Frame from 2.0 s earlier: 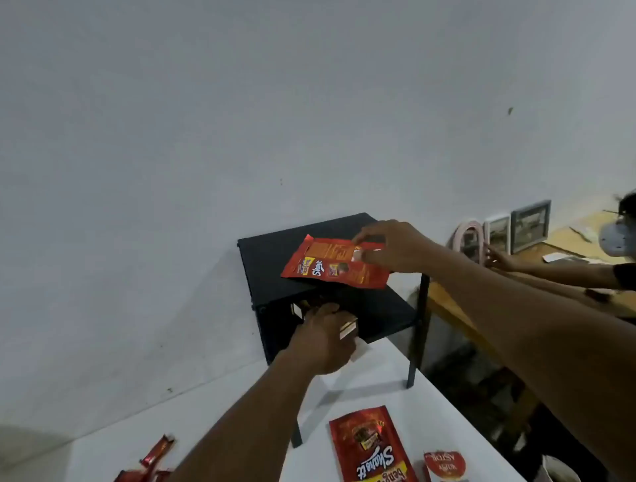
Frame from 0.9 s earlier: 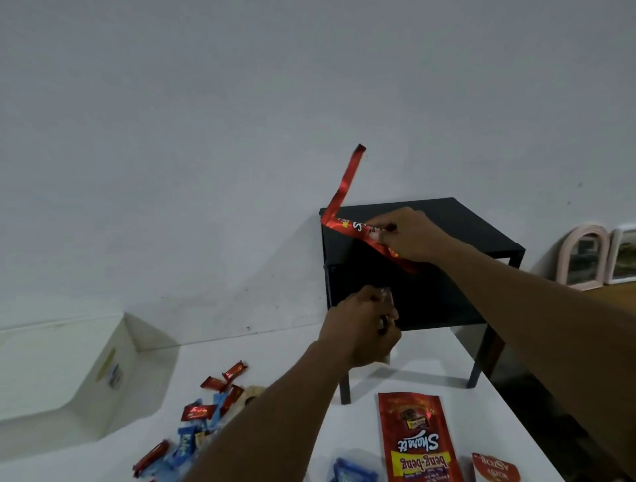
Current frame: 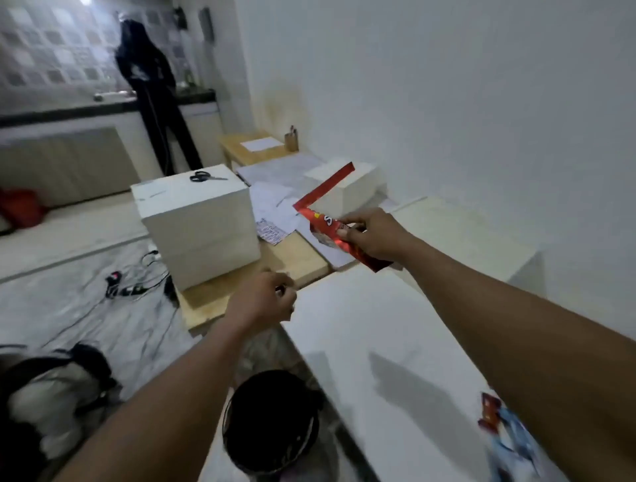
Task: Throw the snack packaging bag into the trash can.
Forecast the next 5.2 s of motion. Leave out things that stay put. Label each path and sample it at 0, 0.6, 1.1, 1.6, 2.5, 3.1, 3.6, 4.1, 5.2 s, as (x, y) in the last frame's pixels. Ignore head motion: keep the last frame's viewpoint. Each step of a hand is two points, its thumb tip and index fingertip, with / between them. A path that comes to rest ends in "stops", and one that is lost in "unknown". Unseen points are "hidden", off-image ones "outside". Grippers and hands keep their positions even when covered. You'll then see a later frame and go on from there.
red snack pouch with orange panel: (343, 237) (277, 406) hidden hidden hidden hidden hidden hidden hidden
small dark snack package: (282, 291) (246, 414) (257, 411) hidden hidden hidden hidden hidden hidden
red Beng-Beng Share It pouch: outside outside outside outside outside outside outside outside (432, 348)
red and white Astor box: outside outside outside outside outside outside outside outside (483, 379)
left hand: (292, 291)/(296, 293) (246, 406)/(252, 405) (251, 408)/(253, 406) (310, 371)/(312, 374) outside outside outside outside (439, 388)/(433, 371)
right hand: (340, 234)/(332, 227) (270, 403)/(267, 405) (273, 404)/(276, 411) (331, 373)/(331, 375) unknown

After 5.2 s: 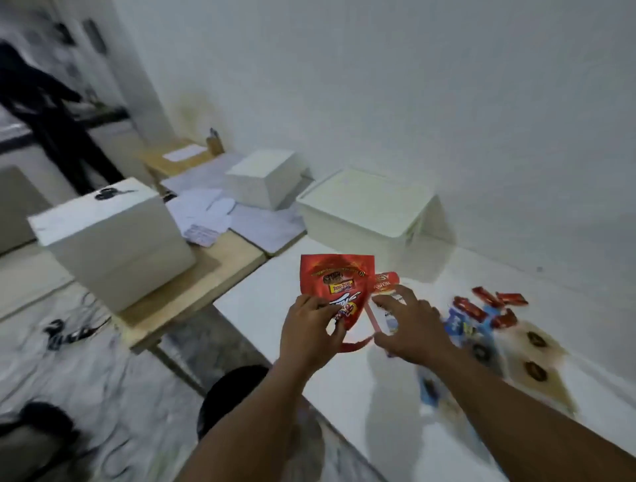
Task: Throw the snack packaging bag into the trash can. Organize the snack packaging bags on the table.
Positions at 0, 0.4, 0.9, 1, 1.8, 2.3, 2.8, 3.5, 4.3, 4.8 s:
red Beng-Beng Share It pouch: (338, 293) (190, 377) (196, 410) (199, 406) hidden hidden hidden hidden hidden hidden
red and white Astor box: (387, 308) (240, 367) (238, 412) (235, 407) hidden hidden hidden hidden hidden hidden
left hand: (342, 322)/(339, 311) (194, 398)/(194, 394) (200, 415)/(199, 417) (207, 409)/(204, 414) (249, 347)/(249, 351) (420, 304)/(415, 291) (539, 335)/(536, 325) (566, 387)/(564, 376) (616, 448)/(605, 434) (573, 371)/(569, 363)
right hand: (371, 337)/(372, 299) (227, 398)/(232, 365) (218, 419)/(230, 405) (219, 412)/(230, 401) (248, 335)/(257, 332) (424, 305)/(425, 289) (591, 363)/(591, 346) (625, 428)/(634, 420) outside (623, 424)/(617, 417)

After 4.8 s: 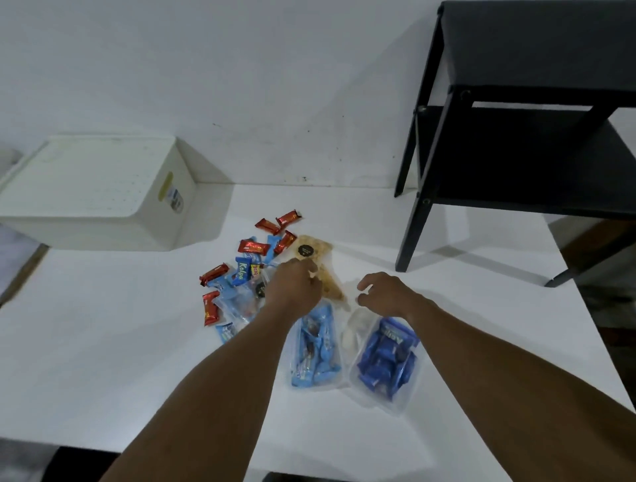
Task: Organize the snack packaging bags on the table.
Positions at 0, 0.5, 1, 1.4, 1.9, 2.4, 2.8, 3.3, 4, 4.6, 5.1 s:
clear bag of orange-brown chips: (328, 284) (328, 284) (298, 278) (272, 257) (249, 221) (248, 201) (236, 188) (222, 185) (215, 184) (217, 189) (224, 201)
left hand: (315, 277)/(315, 268) (270, 277)/(261, 277) (270, 259)/(275, 253) (260, 220)/(263, 219) (223, 174)/(222, 180) (205, 150)/(211, 159) (184, 133)/(189, 140) (169, 127)/(176, 137) (166, 126)/(176, 136) (175, 133)/(174, 144) (190, 149)/(186, 157)
right hand: (356, 297)/(357, 290) (314, 289)/(315, 283) (305, 280)/(307, 272) (275, 230)/(279, 228) (245, 174)/(256, 183) (239, 141)/(243, 152) (217, 121)/(223, 137) (193, 120)/(205, 137) (204, 126)/(216, 136) (210, 128)/(221, 137) (210, 137)/(220, 144)

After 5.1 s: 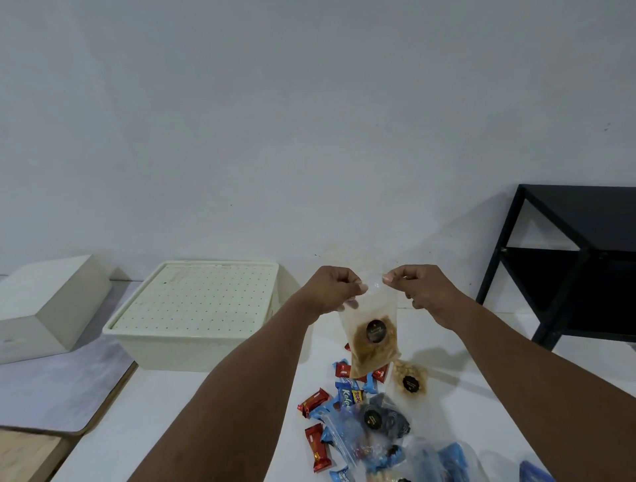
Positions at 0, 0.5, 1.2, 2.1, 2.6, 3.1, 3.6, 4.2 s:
clear bag of orange-brown chips: (373, 328) (372, 324) (379, 329) (386, 333) (388, 331) (403, 328) (404, 322) (413, 294)
left hand: (366, 286)/(360, 292) (371, 280)/(365, 293) (371, 292)/(364, 297) (399, 307)/(393, 312) (403, 301)/(392, 314) (384, 298)/(386, 309) (380, 292)/(383, 294) (393, 291)/(385, 279)
right hand: (384, 277)/(386, 281) (384, 275)/(383, 280) (386, 286)/(387, 289) (401, 286)/(400, 290) (395, 286)/(398, 297) (400, 287)/(401, 295) (408, 297)/(407, 302) (418, 284)/(414, 278)

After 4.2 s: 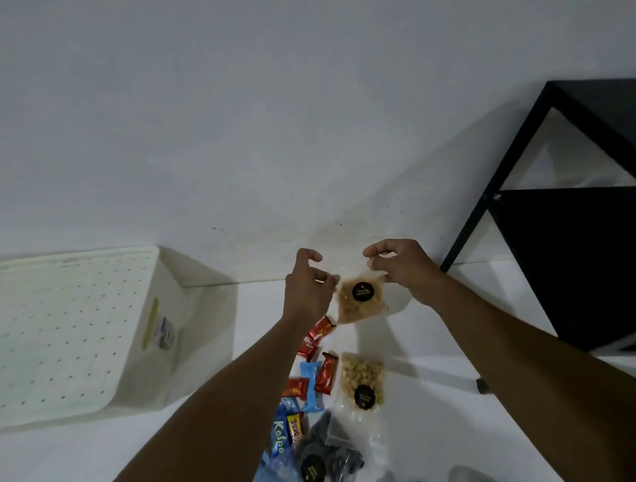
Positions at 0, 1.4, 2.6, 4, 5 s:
clear bag of pale nuts: (364, 393) (359, 390) (339, 394) (343, 400) (351, 433)
left hand: (334, 277)/(320, 262) (339, 378)/(339, 379) (305, 342)/(296, 340) (310, 342)/(308, 338) (347, 363)/(329, 393)
right hand: (370, 263)/(364, 256) (387, 382)/(382, 377) (346, 350)/(354, 350) (363, 323)/(362, 338) (364, 347)/(360, 353)

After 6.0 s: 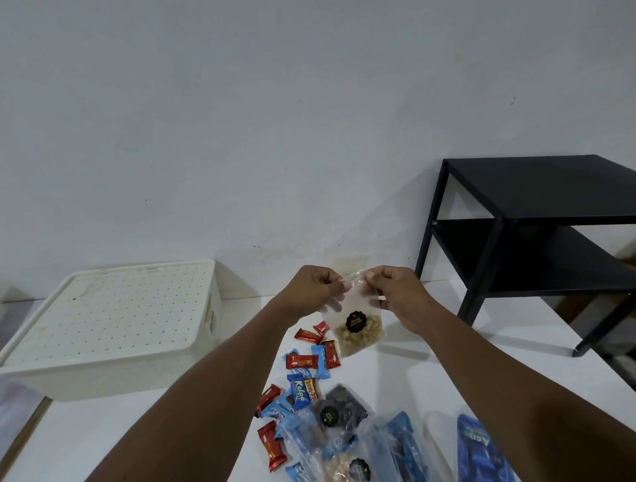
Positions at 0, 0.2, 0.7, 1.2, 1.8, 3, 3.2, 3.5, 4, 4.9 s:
clear bag of pale nuts: (357, 319) (348, 315) (353, 317) (349, 313) (343, 317) (342, 296) (339, 290) (334, 292) (321, 279) (323, 288)
left hand: (350, 284)/(343, 293) (343, 284)/(335, 292) (341, 286)/(347, 295) (346, 284)/(350, 294) (338, 284)/(344, 297) (326, 280)/(330, 281) (324, 275)/(310, 264) (327, 286)/(324, 282) (310, 281)/(313, 275) (320, 392)/(317, 384)
right hand: (366, 274)/(360, 278) (356, 277)/(355, 284) (356, 275)/(356, 278) (356, 271)/(354, 274) (350, 274)/(353, 265) (356, 276)/(363, 269) (355, 280)/(361, 262) (351, 284)/(341, 280) (334, 280)/(326, 273) (345, 395)/(343, 394)

